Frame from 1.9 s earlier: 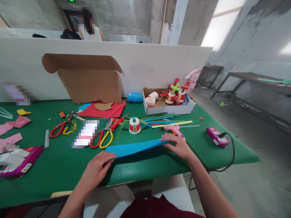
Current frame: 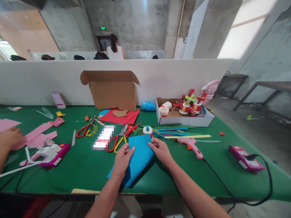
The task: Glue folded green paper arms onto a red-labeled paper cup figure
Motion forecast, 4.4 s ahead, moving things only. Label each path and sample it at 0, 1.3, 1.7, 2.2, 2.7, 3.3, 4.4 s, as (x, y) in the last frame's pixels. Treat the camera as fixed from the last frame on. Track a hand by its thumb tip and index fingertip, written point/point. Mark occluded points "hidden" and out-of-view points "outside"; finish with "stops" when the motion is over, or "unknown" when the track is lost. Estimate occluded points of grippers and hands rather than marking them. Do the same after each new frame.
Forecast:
blue paper strip: (138, 157) (143, 168) (139, 157) (138, 161) stops
left hand: (137, 146)/(131, 151) (129, 176)/(136, 174) (126, 165)/(131, 160) (132, 173)/(138, 170) (123, 163)/(121, 171) (119, 164)/(115, 171) (119, 166)/(117, 170)
right hand: (148, 142)/(152, 146) (174, 166)/(169, 163) (162, 174)/(156, 156) (161, 169)/(159, 169) (166, 162)/(168, 164) (167, 160)/(171, 164) (170, 161)/(171, 164)

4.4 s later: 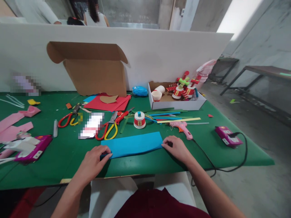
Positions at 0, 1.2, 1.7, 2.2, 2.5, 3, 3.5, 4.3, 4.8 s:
left hand: (111, 153)/(110, 156) (137, 153)/(138, 157) (137, 151)/(136, 155) (137, 152)/(135, 155) (137, 152)/(138, 152) (139, 155)/(142, 157) (142, 156)/(145, 155) (143, 159)/(149, 152) (145, 158)/(148, 155)
right hand: (162, 144)/(163, 146) (146, 153)/(146, 154) (146, 150)/(149, 152) (146, 150)/(149, 151) (146, 151)/(150, 151) (156, 147)/(159, 150) (159, 146)/(164, 150) (161, 146)/(166, 149) (141, 149)/(131, 138)

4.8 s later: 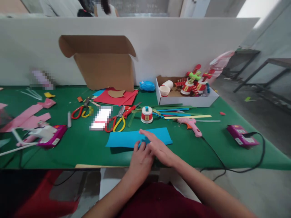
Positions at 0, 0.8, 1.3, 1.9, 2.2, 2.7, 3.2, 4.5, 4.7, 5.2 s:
blue paper strip: (137, 137) (137, 140) (148, 138) (148, 138) (148, 137) (148, 137) (148, 137) (150, 137) stops
left hand: (151, 153)/(154, 150) (114, 149)/(118, 150) (122, 150)/(125, 150) (121, 146)/(123, 149) (121, 147)/(121, 149) (123, 146)/(123, 150) stops
right hand: (149, 143)/(139, 132) (141, 148)/(139, 148) (145, 150)/(145, 150) (146, 145)/(148, 148) (145, 145)/(148, 148) (145, 145)/(148, 147) (146, 145)/(148, 146) (137, 167)/(129, 149) stops

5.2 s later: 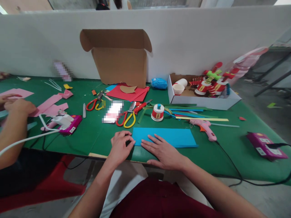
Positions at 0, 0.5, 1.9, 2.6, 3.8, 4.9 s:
left hand: (133, 140)/(133, 144) (133, 140)/(133, 145) (145, 158)/(138, 143) (147, 159)/(149, 144) (152, 159)/(152, 147) (144, 158)/(148, 143)

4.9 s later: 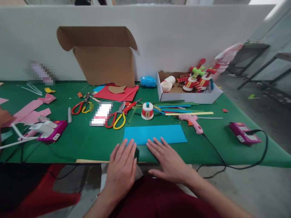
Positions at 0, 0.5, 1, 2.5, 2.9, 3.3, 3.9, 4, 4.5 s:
blue paper strip: (154, 134) (152, 135) (152, 135) (147, 112) (147, 111) (144, 126) (143, 130) (143, 131) (142, 128)
left hand: (134, 158)/(137, 142) (142, 157)/(146, 146) (139, 150)/(143, 145) (145, 110)/(143, 113) (145, 111)/(145, 113) (144, 112)/(146, 114) (145, 117)/(147, 119) (145, 117)/(147, 119) (143, 114)/(144, 116)
right hand: (149, 172)/(145, 144) (160, 168)/(156, 144) (179, 157)/(176, 137) (159, 96)/(150, 101) (157, 97)/(156, 107) (153, 100)/(155, 110) (156, 98)/(157, 106) (156, 97)/(157, 105) (159, 95)/(156, 105)

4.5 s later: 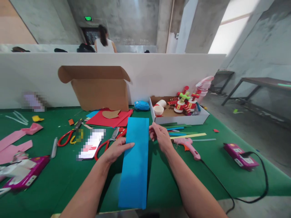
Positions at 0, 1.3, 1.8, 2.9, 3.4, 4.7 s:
blue paper strip: (135, 160) (129, 136) (130, 138) (145, 160) (139, 166) (138, 166)
left hand: (136, 143)/(138, 144) (129, 134)/(132, 132) (131, 136)/(133, 134) (130, 165)/(129, 166) (129, 161)/(129, 162) (135, 177)/(133, 182)
right hand: (151, 123)/(149, 132) (135, 140)/(143, 148) (136, 137)/(143, 144) (158, 202)/(159, 203) (150, 179)/(147, 170) (145, 176)/(147, 176)

